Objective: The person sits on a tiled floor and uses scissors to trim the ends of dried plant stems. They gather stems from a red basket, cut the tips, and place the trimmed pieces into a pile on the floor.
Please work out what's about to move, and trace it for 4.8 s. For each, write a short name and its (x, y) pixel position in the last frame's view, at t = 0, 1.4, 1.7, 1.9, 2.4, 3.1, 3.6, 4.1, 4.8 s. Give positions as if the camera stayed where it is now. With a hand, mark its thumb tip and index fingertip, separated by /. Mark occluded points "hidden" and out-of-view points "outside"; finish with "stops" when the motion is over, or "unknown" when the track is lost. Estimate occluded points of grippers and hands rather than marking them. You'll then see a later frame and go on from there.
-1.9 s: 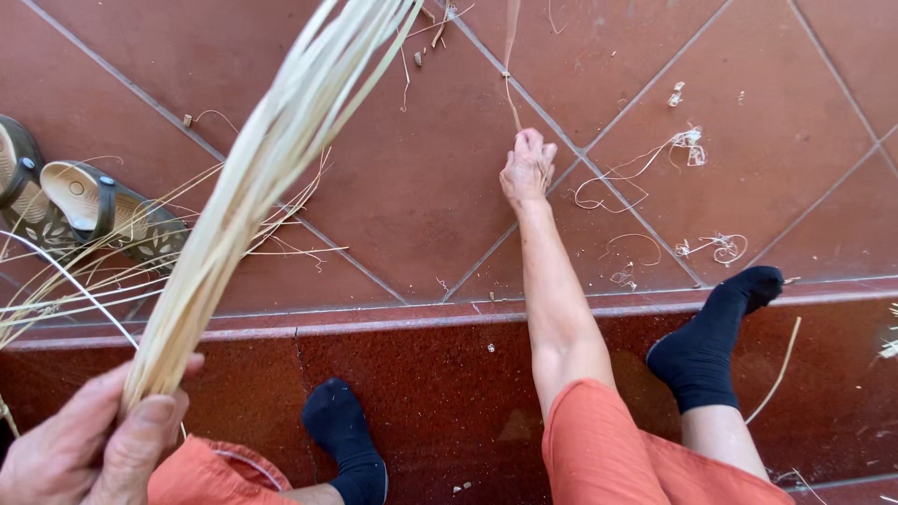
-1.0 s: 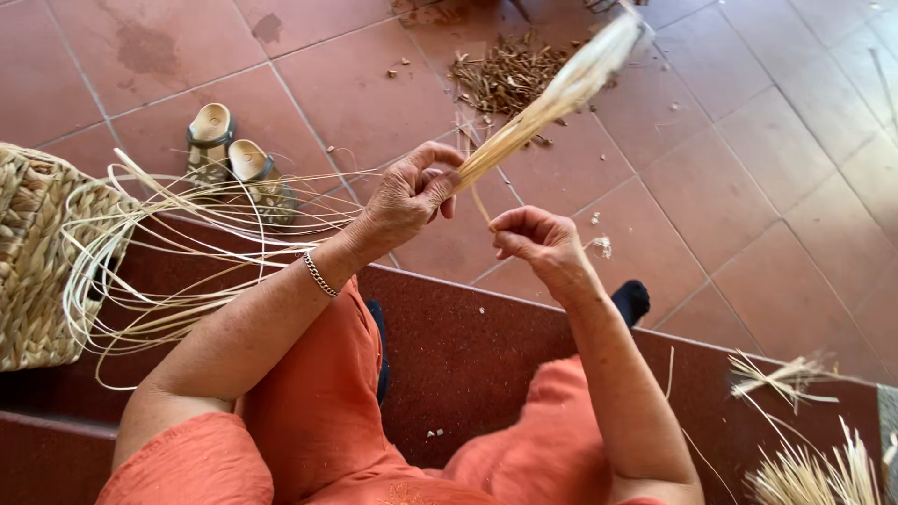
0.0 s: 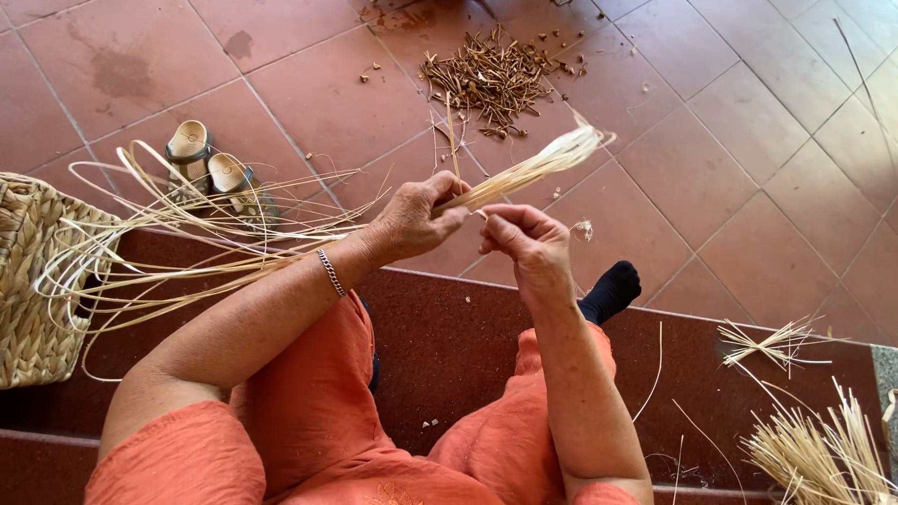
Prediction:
bundle of pale thin strips: (470, 199) (510, 194) (504, 211) (493, 211) (483, 216) (472, 212) (468, 211) (467, 211) (457, 199)
single thin tying strip: (455, 157) (502, 160) (488, 172) (478, 180) (457, 198) (444, 201) (439, 195) (447, 195) hidden
left hand: (466, 208)/(464, 198) (480, 156)/(488, 153) (488, 185)/(498, 164) (476, 201)/(488, 157) (438, 194)/(449, 187) (420, 200)/(420, 193) (434, 185)/(424, 184) (444, 185)/(430, 185) (463, 177)/(451, 183)
right hand: (496, 220)/(490, 210) (520, 183)/(518, 179) (517, 198)/(517, 194) (484, 211)/(486, 202) (468, 211)/(473, 201) (457, 210)/(461, 202) (449, 213)/(452, 204) (454, 208)/(454, 201) (456, 204)/(450, 188)

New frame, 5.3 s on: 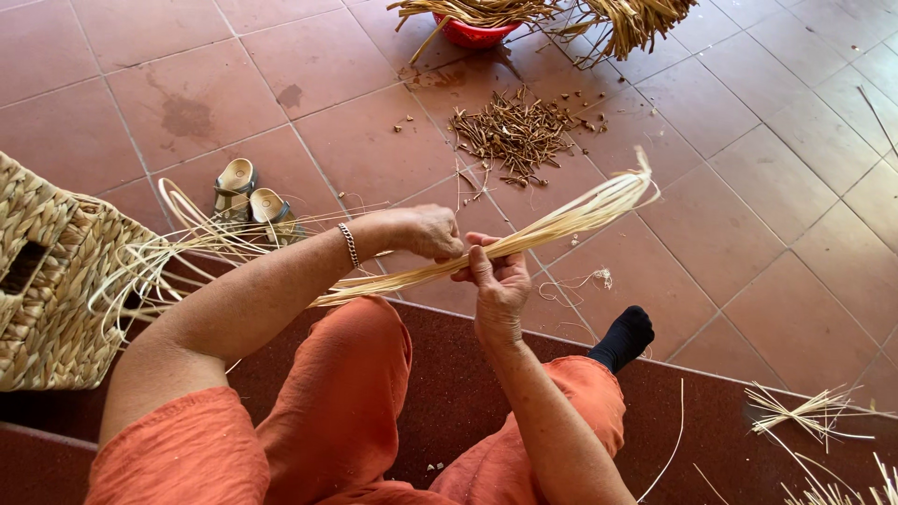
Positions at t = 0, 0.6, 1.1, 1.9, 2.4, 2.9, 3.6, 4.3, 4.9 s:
bundle of pale thin strips: (480, 255) (525, 257) (574, 318) outside outside outside outside outside hidden
left hand: (459, 249)/(440, 261) (416, 297)/(426, 254) (345, 297)/(344, 282) outside (577, 438)/(601, 441) (463, 264)/(462, 264) (445, 284)/(442, 281) (427, 264)/(425, 262) (457, 248)/(457, 245)
right hand: (480, 251)/(483, 241) (574, 245)/(577, 238) (714, 319)/(713, 298) unknown

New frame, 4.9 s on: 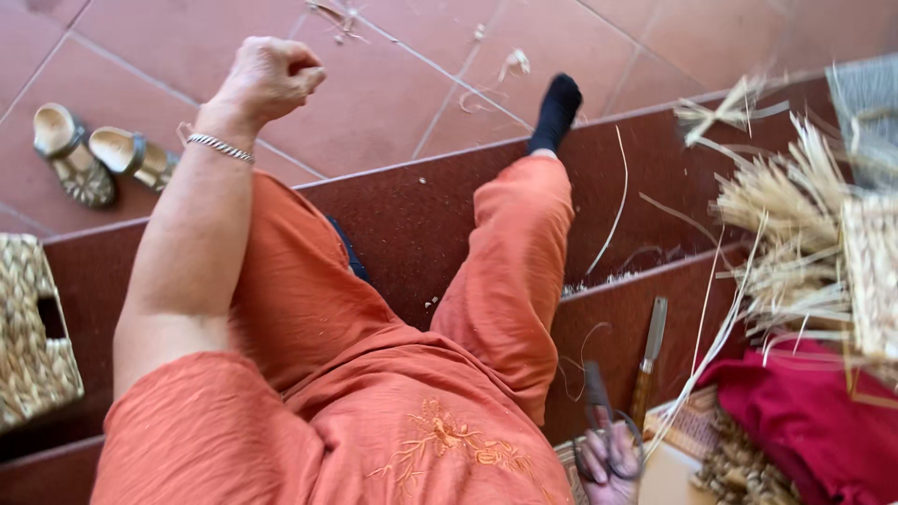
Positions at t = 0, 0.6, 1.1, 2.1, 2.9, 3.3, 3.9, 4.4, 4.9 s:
black metal scissors: (603, 425) (579, 300) (570, 304) hidden (449, 85) (404, 34) outside (342, 51) (306, 46)
pair of olive clog sandals: (105, 157) (105, 157) (105, 157) (105, 157) (108, 183) (202, 102) (236, 83) (234, 71) (192, 14)
left hand: (319, 71)/(319, 69) (322, 62)/(323, 57) (348, 112)/(343, 111) (192, 155)/(161, 148) (141, 198)/(123, 197) (210, 109)/(220, 119) (294, 136)/(297, 147) (251, 83)/(251, 77) (171, 43)/(151, 38)
right hand: (615, 426)/(596, 406) (572, 301)/(595, 280) (552, 297)/(569, 277) (508, 188)/(518, 176) (471, 118)/(479, 107) (424, 63)/(425, 55) (397, 15)/(380, 55) (365, 104)/(358, 122) (334, 97)/(337, 114)

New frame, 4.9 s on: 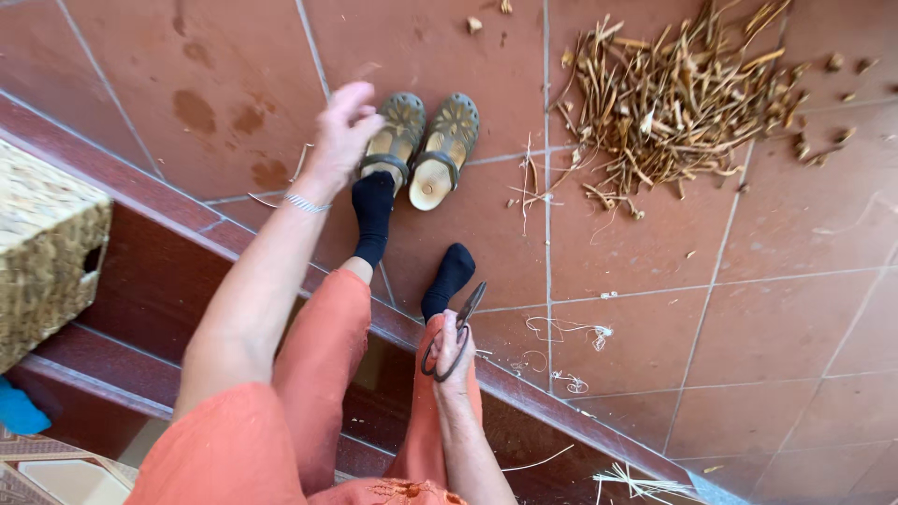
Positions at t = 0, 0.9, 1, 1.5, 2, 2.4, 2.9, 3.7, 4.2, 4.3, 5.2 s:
black metal scissors: (453, 334) (297, 260) (264, 251) (316, 228) (395, 161) (364, 37) (508, 40) outside hidden hidden hidden
left hand: (383, 111)/(372, 72) (302, 205)/(330, 221) (269, 192)/(300, 205) (320, 166)/(343, 180) (425, 93)/(435, 118) outside/(401, 6) (554, 14)/(539, 35) outside unknown
right hand: (452, 306)/(442, 309) (323, 326)/(335, 290) (342, 310)/(353, 282) (459, 207)/(466, 192) (632, 1)/outside outside outside outside outside outside unknown

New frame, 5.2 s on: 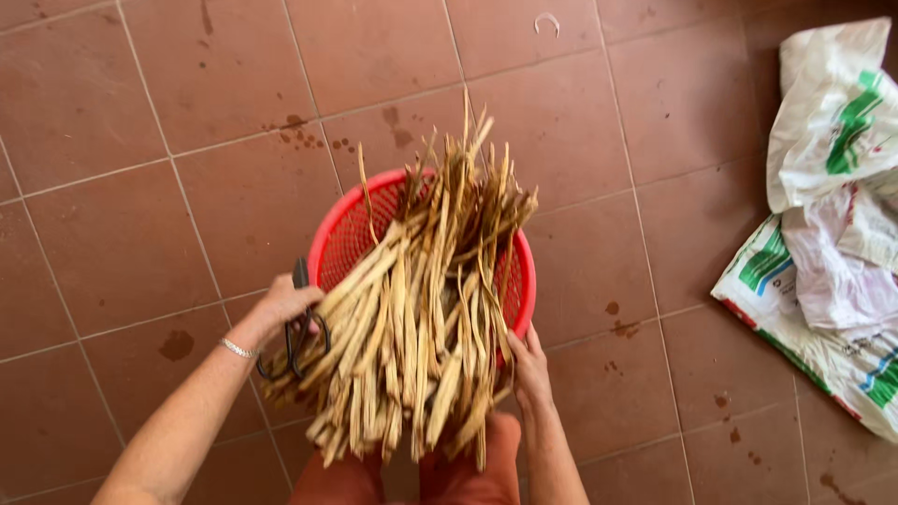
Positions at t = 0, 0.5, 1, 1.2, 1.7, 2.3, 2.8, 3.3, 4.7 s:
black metal scissors: (297, 323) (383, 159) (502, 27) (511, 10) outside outside outside (577, 91) (578, 40)
red basket of dried stems: (421, 288) (491, 106) outside outside outside outside outside stops
left hand: (322, 295)/(322, 300) (387, 157)/(386, 164) (486, 48)/(484, 51) (494, 33)/(490, 36) (506, 24)/(497, 31) outside outside/(551, 4) (513, 53)/outside (520, 33)/outside
right hand: (512, 335)/(518, 316) (552, 187)/(571, 166) (650, 107)/(644, 103) (658, 78)/(641, 76) (648, 46)/(646, 56) (579, 9)/(555, 12) (532, 50)/(530, 40) (574, 119)/(575, 117) (590, 5)/(547, 8)

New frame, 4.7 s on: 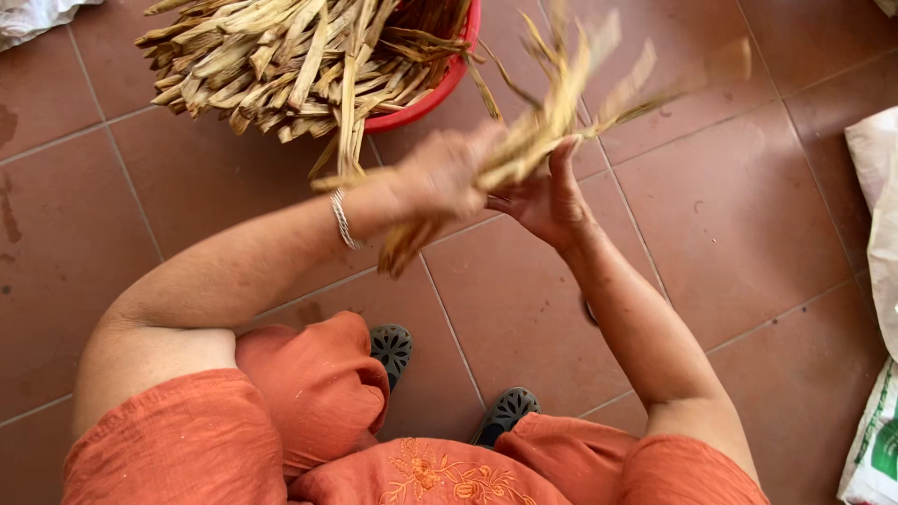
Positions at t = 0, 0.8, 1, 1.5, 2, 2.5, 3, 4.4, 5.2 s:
black metal scissors: (589, 309) (589, 309) (589, 309) (589, 309) (589, 309) (589, 309) (589, 309) (580, 271) (434, 218)
handful of dried stems: (519, 147) (572, 132) (562, 153) (568, 150) (539, 187) (482, 212) (477, 217) (464, 203) (470, 186)
left hand: (472, 186)/(495, 132) (494, 235)/(486, 158) (501, 233)/(497, 158) (486, 229)/(490, 173) (494, 261)/(497, 245) (496, 230)/(492, 223) (496, 222)/(487, 209) (446, 232)/(451, 218) (438, 214)/(428, 196)
right hand: (577, 144)/(507, 139) (507, 140)/(535, 96) (511, 136)/(547, 90) (532, 117)/(535, 93) (682, 105)/(642, 78) (477, 245)/(468, 249) (479, 257)/(486, 261) (581, 289)/(610, 275) (460, 252)/(446, 263)

